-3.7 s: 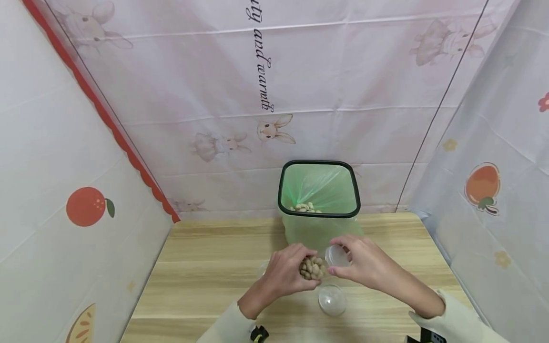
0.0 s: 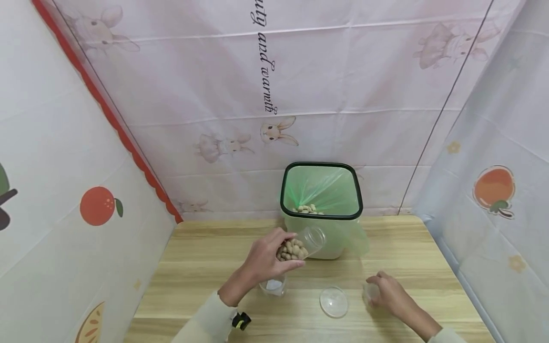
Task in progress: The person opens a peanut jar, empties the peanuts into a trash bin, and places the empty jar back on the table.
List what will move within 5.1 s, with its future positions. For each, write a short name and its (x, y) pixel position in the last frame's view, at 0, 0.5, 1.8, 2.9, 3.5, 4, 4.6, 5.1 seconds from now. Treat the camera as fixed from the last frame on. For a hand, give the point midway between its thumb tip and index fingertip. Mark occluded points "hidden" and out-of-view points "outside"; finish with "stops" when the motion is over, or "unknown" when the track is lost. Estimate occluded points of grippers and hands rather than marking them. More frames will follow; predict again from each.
clear plastic peanut jar: (297, 248) (291, 240) (282, 226) (281, 219) (282, 212) (281, 206) (277, 200) (276, 195)
left hand: (296, 249) (289, 244) (281, 227) (283, 219) (281, 213) (280, 208) (279, 199) (278, 195)
right hand: (364, 292) (363, 301) (373, 244) (362, 199) (359, 197) (356, 197) stops

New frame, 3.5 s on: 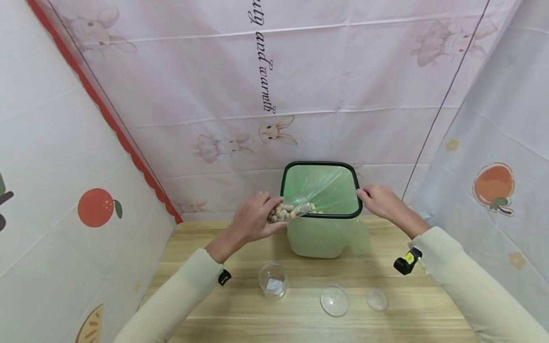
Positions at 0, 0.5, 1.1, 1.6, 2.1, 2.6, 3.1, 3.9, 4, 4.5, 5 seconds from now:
clear plastic peanut jar: (281, 212) (281, 206) (277, 199) (276, 195) (274, 193) (273, 192) (271, 190) stops
left hand: (281, 213) (280, 207) (279, 199) (277, 194) (272, 192) (273, 187) (274, 184) stops

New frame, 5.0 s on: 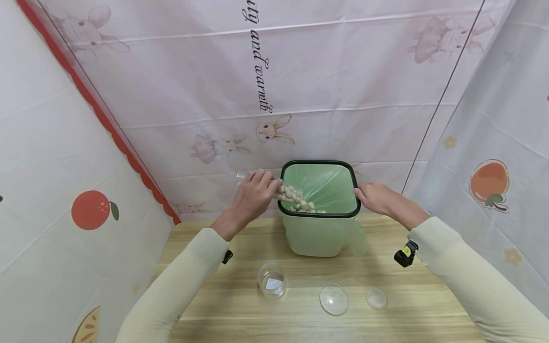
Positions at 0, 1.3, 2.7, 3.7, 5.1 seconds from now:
clear plastic peanut jar: (268, 186) (269, 186) (265, 199) (246, 222) (239, 265)
left hand: (274, 182) (275, 181) (261, 200) (245, 227) (240, 262)
right hand: (351, 192) (351, 193) (352, 194) (357, 199) (358, 216)

